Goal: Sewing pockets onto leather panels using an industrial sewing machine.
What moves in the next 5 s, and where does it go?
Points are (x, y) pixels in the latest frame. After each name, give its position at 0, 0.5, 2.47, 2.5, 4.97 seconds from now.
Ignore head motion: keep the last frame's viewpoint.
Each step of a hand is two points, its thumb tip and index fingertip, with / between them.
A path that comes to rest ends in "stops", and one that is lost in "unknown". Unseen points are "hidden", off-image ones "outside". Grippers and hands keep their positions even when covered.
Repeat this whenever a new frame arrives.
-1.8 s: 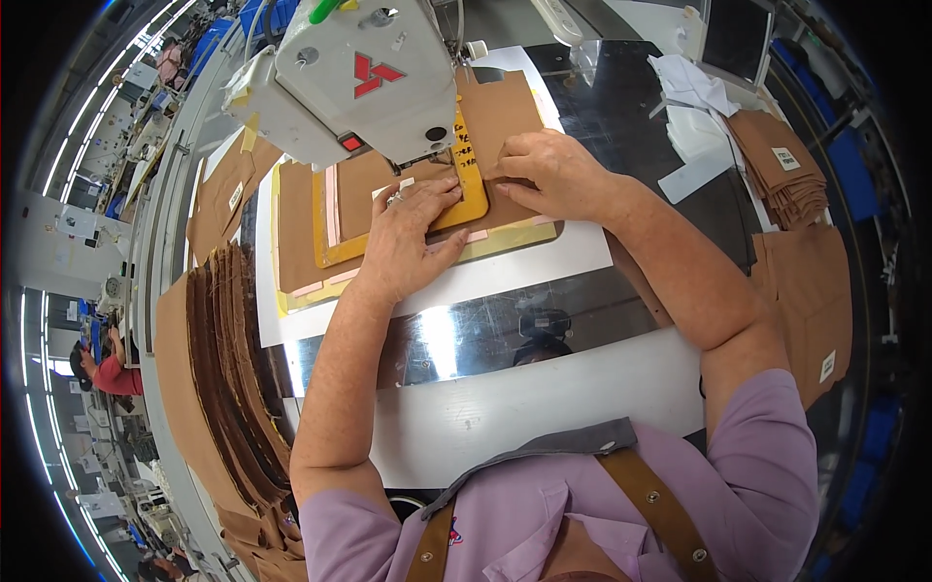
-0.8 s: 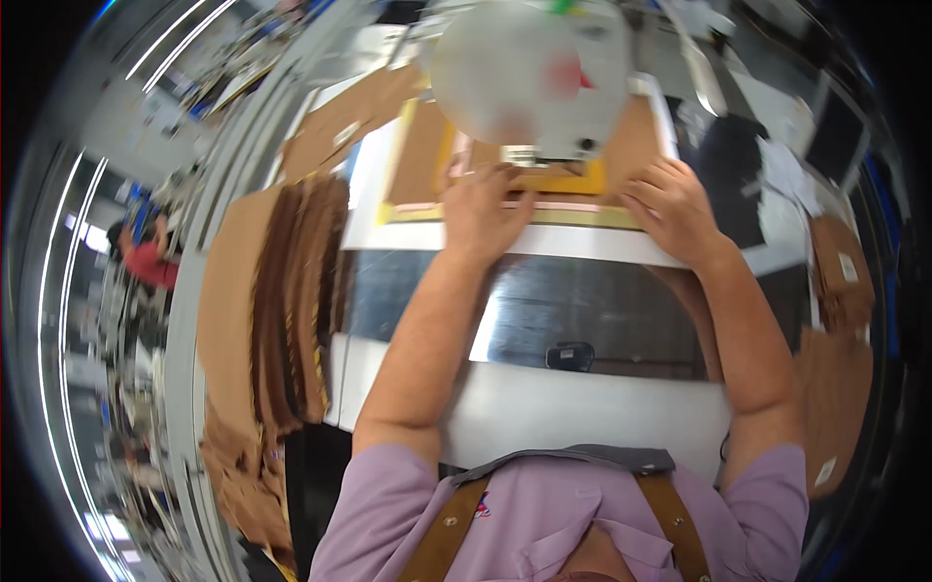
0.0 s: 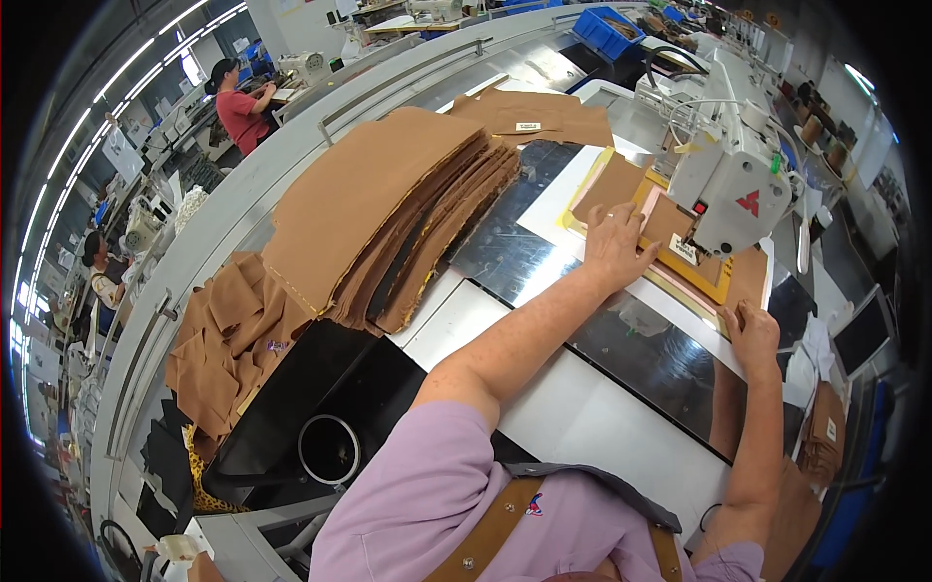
brown panel with sewn-on labelled pocket: (677, 240) (718, 268) (680, 357) (686, 356) (774, 530)
left hand: (652, 243)/(639, 217) (646, 252)/(632, 215) (581, 360)/(593, 349) (585, 358)/(594, 350) (723, 338)/(711, 311)
right hand: (730, 315)/(740, 307) (770, 338)/(774, 333) (753, 396)/(754, 393) (755, 394)/(754, 391) (752, 335)/(753, 333)

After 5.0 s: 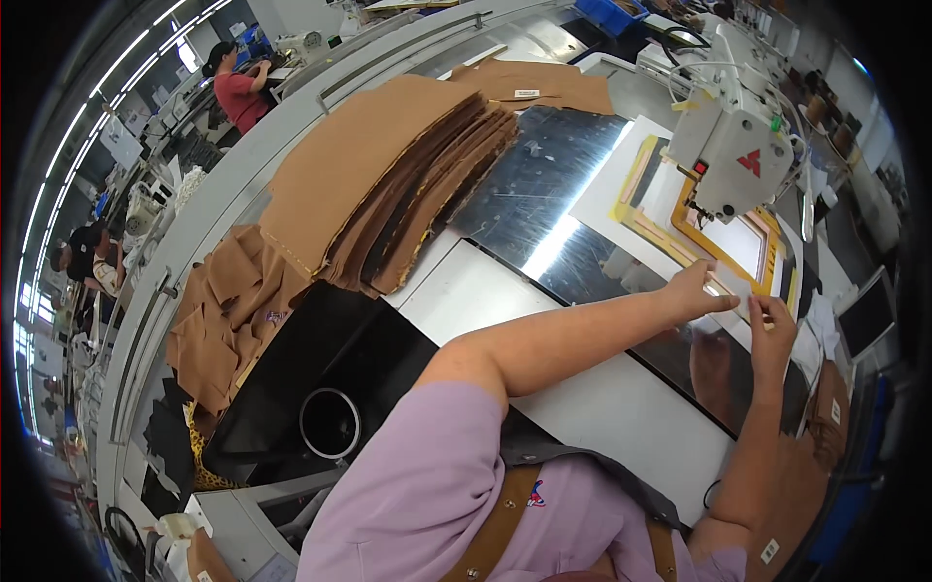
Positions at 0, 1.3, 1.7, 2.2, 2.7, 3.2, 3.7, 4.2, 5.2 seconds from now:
plain brown panel: (357, 160) (357, 160) (357, 160) (357, 160) (357, 160) (357, 160) (357, 160) (336, 158) (655, 357)
left hand: (727, 306)/(715, 279) (672, 304)/(672, 251) (687, 305)/(685, 248) (691, 294)/(684, 243) (695, 290)/(687, 239) (703, 287)/(680, 240) (595, 161)/(567, 135) (413, 119)/(406, 115) (651, 386)/(682, 347)
right hand: (757, 305)/(757, 303) (721, 304)/(722, 284) (702, 314)/(726, 290) (708, 306)/(734, 290) (712, 302)/(736, 294) (727, 301)/(747, 300) (748, 306)/(772, 306) (748, 307)/(768, 307) (743, 317)/(751, 313)

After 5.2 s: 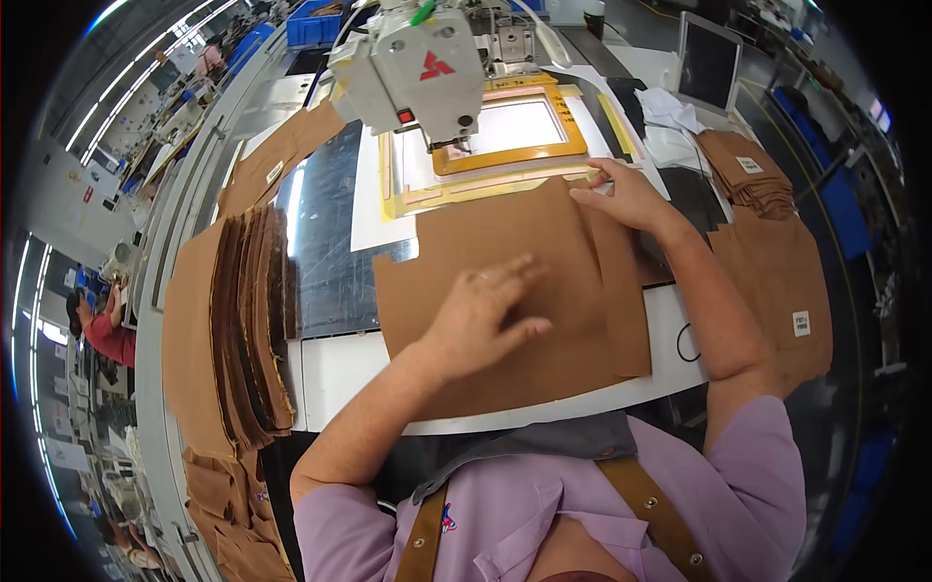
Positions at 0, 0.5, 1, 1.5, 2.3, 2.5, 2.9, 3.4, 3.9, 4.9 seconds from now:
plain brown panel: (510, 298) (530, 308) (531, 255) (513, 184) (531, 161) (529, 147) (524, 143) (527, 135) (530, 132) (492, 136)
left hand: (533, 320)/(532, 264) (435, 259)/(409, 251) (421, 189)/(409, 195) (401, 129)/(392, 133) (429, 216)/(402, 184) (428, 197)/(405, 176) (407, 194)/(402, 168) (412, 185)/(396, 164) (413, 182)/(398, 160) (425, 222)/(405, 195)
right hand: (577, 181)/(589, 167) (589, 217)/(599, 207) (595, 169)/(609, 177) (569, 106)/(578, 109) (610, 186)/(614, 156) (603, 161)/(607, 138) (595, 146)/(603, 126) (591, 150)/(593, 128) (599, 155)/(602, 131) (626, 187)/(620, 164)

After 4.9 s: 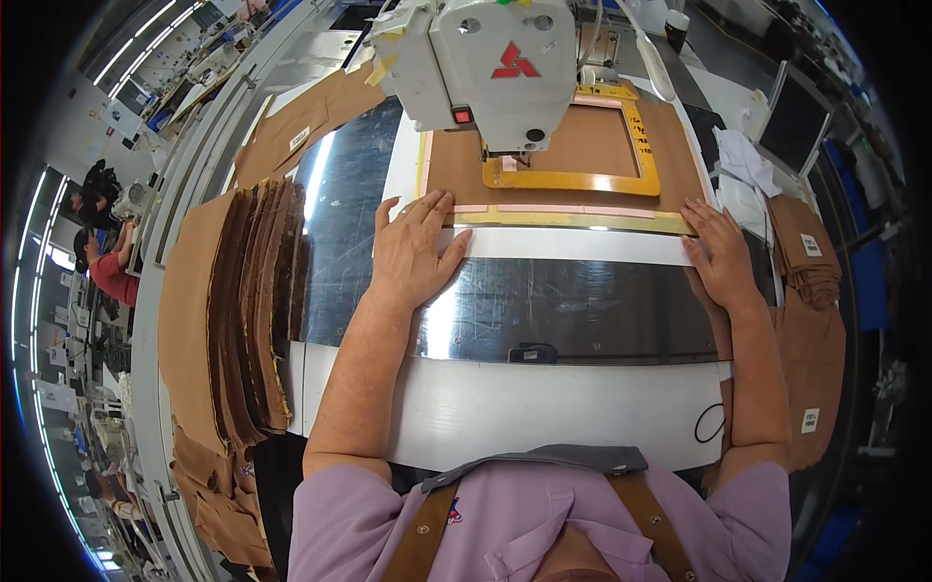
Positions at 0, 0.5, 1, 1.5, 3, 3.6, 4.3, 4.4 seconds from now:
plain brown panel: (561, 157) (568, 152) (568, 139) (571, 144) (563, 148) stops
left hand: (462, 233)/(444, 197) (465, 231)/(452, 190) (458, 220)/(449, 194) (454, 210)/(448, 204) (436, 209)/(431, 189) stops

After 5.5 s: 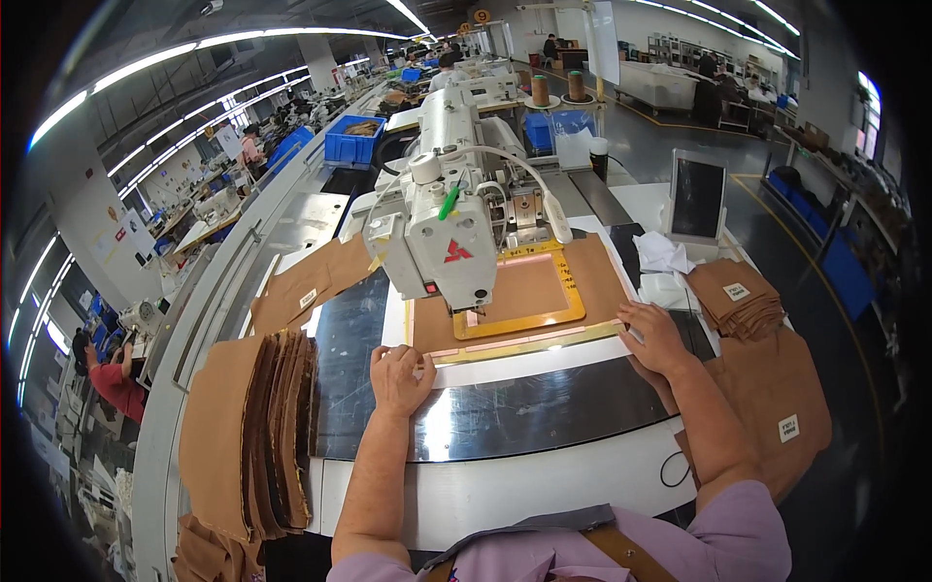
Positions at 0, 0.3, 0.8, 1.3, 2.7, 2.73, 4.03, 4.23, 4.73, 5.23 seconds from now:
brown pocket piece with white label: (727, 285) (727, 285) (716, 288) (722, 285) (545, 387) (546, 388) (551, 391) (558, 390) (551, 375) (548, 315)
left hand: (427, 359)/(421, 359) (429, 365)/(425, 363) (417, 360)/(415, 357) (424, 362)/(422, 361) (513, 378)/(489, 338) (513, 379)/(489, 338) (525, 386)/(532, 360) (529, 389)/(535, 355) (512, 381)/(518, 361) (434, 317)/(436, 308)
right hand: (623, 335)/(621, 317) (624, 329)/(622, 314) (699, 292)/(708, 279) (712, 307)/(717, 294) (581, 369)/(576, 343) (593, 358)/(588, 330) (640, 306)/(642, 282) (551, 362)/(545, 342) (562, 333)/(565, 334) (553, 279)/(556, 281)

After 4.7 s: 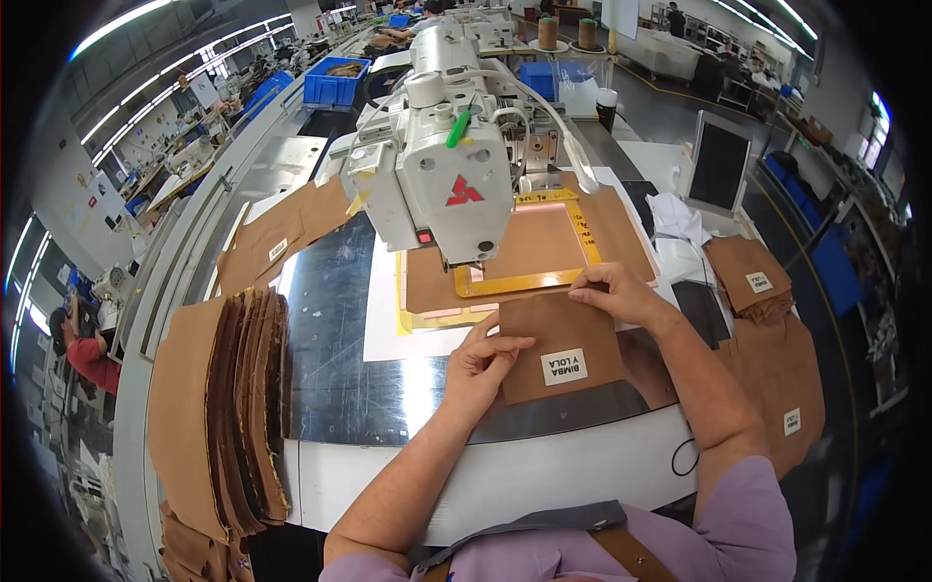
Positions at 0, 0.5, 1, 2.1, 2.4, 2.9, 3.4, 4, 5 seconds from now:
brown pocket piece with white label: (561, 345) (553, 273) (533, 259) (513, 248) stops
left hand: (515, 350)/(523, 327) (422, 270)/(424, 259) (473, 240)/(469, 232) (445, 213)/(445, 211) (466, 230)/(466, 217) (467, 241)/(473, 217) (463, 244)/(469, 216) (470, 315)/(467, 290) (490, 302)/(473, 279)
right hand: (571, 296)/(573, 297) (560, 233)/(562, 236) (539, 221)/(542, 219) (548, 203)/(551, 202) (541, 211)/(548, 207) (495, 242)/(508, 222) (474, 244)/(476, 223) (475, 245)/(480, 223) (479, 270)/(483, 230)

